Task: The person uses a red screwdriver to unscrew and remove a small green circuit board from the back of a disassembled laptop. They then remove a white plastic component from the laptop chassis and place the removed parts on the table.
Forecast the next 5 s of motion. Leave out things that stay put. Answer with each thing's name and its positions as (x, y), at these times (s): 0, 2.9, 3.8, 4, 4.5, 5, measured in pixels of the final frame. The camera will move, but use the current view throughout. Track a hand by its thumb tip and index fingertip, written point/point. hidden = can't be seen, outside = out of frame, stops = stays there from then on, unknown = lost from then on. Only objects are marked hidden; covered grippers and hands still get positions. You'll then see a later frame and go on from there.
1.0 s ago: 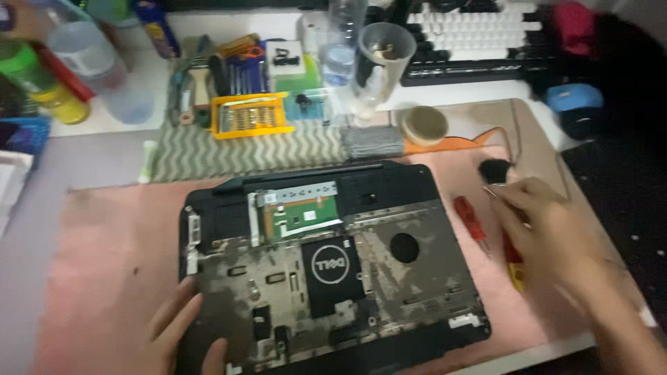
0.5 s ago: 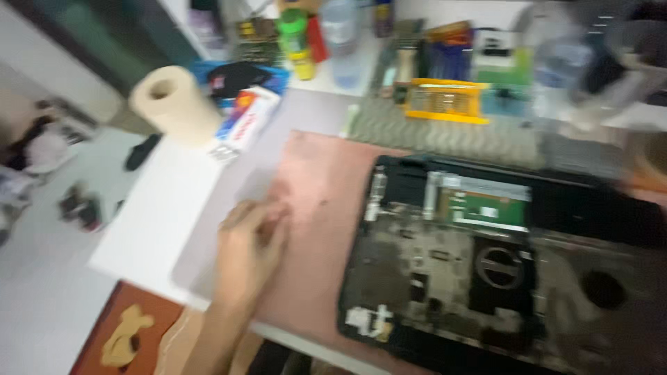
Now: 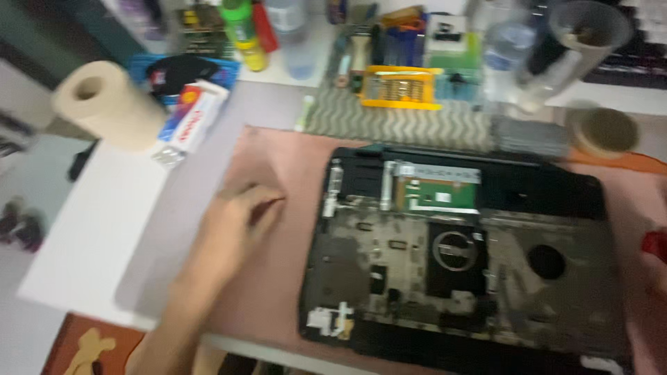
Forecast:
red screwdriver: (656, 244) (619, 253) (413, 121) (405, 119) (406, 120) (395, 121)
left hand: (280, 206)/(286, 202) (238, 252)/(262, 211) (406, 173)/(402, 152) (404, 174)/(402, 157) stops

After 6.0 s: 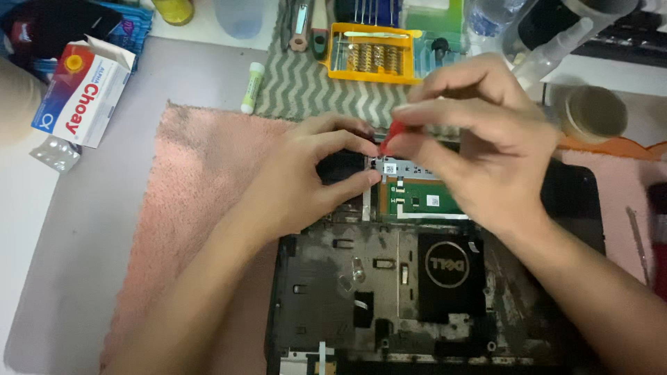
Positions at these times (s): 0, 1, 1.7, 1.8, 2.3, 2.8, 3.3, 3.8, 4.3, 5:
red screwdriver: (394, 131) (405, 130) (405, 124) (403, 129) (406, 117) (403, 134) (396, 124) (483, 80) (531, 132) (526, 139)
left hand: (378, 177)/(378, 156) (382, 171)/(381, 156) (381, 171)/(382, 157) (381, 170)/(382, 156) (381, 167)/(381, 155) (378, 166)/(383, 154) (386, 161)/(380, 149) (385, 151)/(373, 150) (405, 151)/(394, 146) (448, 149)/(443, 142)
right hand: (384, 142)/(402, 117) (428, 113)/(400, 103) (415, 121)/(403, 95) (397, 135)/(405, 106) (427, 100)/(405, 80) (398, 144)/(413, 124) (411, 117)/(389, 98) (486, 91)/(503, 9) (520, 145)/(546, 91) (512, 157)/(543, 105)

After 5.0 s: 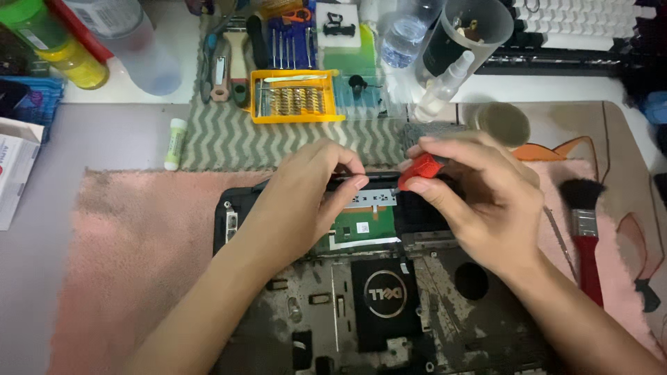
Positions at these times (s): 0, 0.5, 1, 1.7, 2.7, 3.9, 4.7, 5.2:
red screwdriver: (418, 172) (416, 171) (418, 169) (416, 178) (417, 172) (423, 172) (426, 177) (411, 185)
right hand: (410, 188)/(424, 141) (405, 184)/(421, 141) (410, 186)/(435, 151) (401, 189)/(429, 164) (429, 169)/(424, 146) (414, 182)/(440, 153) (416, 184)/(444, 157) (411, 191)/(424, 172)

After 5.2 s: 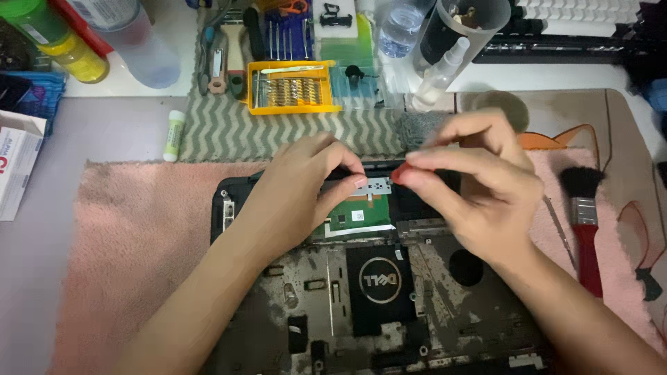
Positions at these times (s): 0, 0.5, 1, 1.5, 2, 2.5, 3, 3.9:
red screwdriver: (402, 172) (408, 160) (410, 167) (410, 162) (408, 165) (417, 152) (446, 143) (462, 128)
left hand: (361, 181)/(354, 172) (361, 181)/(354, 173) (361, 182)/(353, 172) (361, 182)/(353, 174) (380, 206)/(371, 200) (384, 189)/(377, 193) (393, 186)/(389, 183) (397, 179)/(394, 177)
right hand: (403, 178)/(415, 158) (427, 157)/(412, 136) (412, 174)/(430, 161) (432, 159)/(416, 143) (412, 164)/(427, 147) (432, 151)/(423, 125) (462, 138)/(474, 110) (480, 122)/(496, 105)

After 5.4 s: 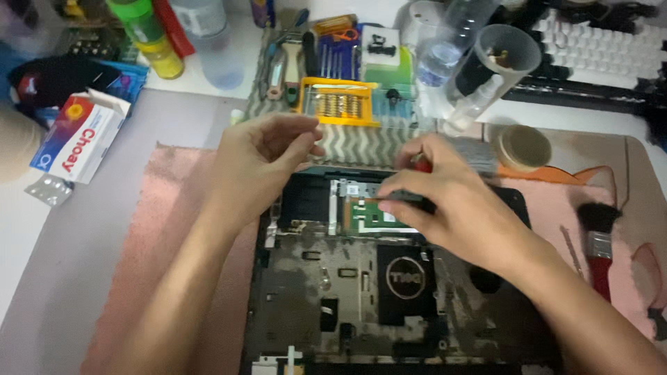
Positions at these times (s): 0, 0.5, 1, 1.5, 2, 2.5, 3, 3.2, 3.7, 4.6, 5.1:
red screwdriver: (422, 164) (382, 163) (393, 157) (372, 154) (361, 126) (350, 99) (242, 123) (246, 117) (421, 97) hidden hidden
perforated silver metal bracket: (367, 191) (367, 191) (380, 187) (365, 183) (363, 182) (351, 128) (261, 141) (257, 138) (264, 118) stops
left hand: (313, 136)/(320, 127) (261, 123)/(268, 111) (281, 130)/(296, 134) (289, 133)/(297, 142) (336, 184)/(324, 176) (187, 96)/(212, 124) (194, 109)/(212, 119) (197, 109)/(211, 116) (265, 150)/(258, 146) (274, 138)/(272, 142) (244, 123)/(259, 123)
right hand: (384, 210)/(378, 199) (360, 218)/(361, 214) (382, 211)/(378, 182) (368, 201)/(378, 192) (381, 202)/(386, 187) (366, 142)/(366, 125) (250, 122)/(262, 114) (244, 120)/(255, 113) (397, 153)/(382, 134) (414, 184)/(422, 175) (424, 185)/(429, 174)

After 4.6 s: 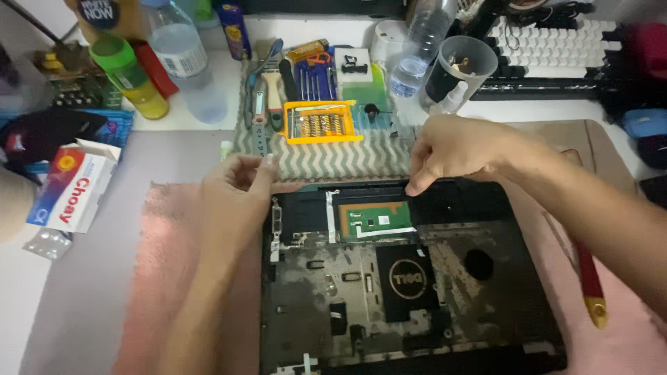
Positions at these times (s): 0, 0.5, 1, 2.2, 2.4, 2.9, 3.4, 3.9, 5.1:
red screwdriver: hidden hidden hidden hidden hidden hidden (405, 174) (466, 187) (441, 220)
left hand: (273, 160)/(271, 164) (245, 150)/(258, 148) (232, 150)/(272, 136) (316, 174)/(327, 162) (295, 175)/(302, 162) (295, 172)/(302, 166) (314, 183)/(318, 181) (351, 226)/(352, 219) (358, 220)/(349, 215)
right hand: (409, 186)/(415, 177) (418, 185)/(420, 175) (434, 167)/(423, 177) (360, 122)/(366, 127) (368, 81)/(371, 85) (362, 74)/(356, 79) (400, 190)/(383, 124) (453, 189)/(437, 172) (417, 238)/(416, 235)

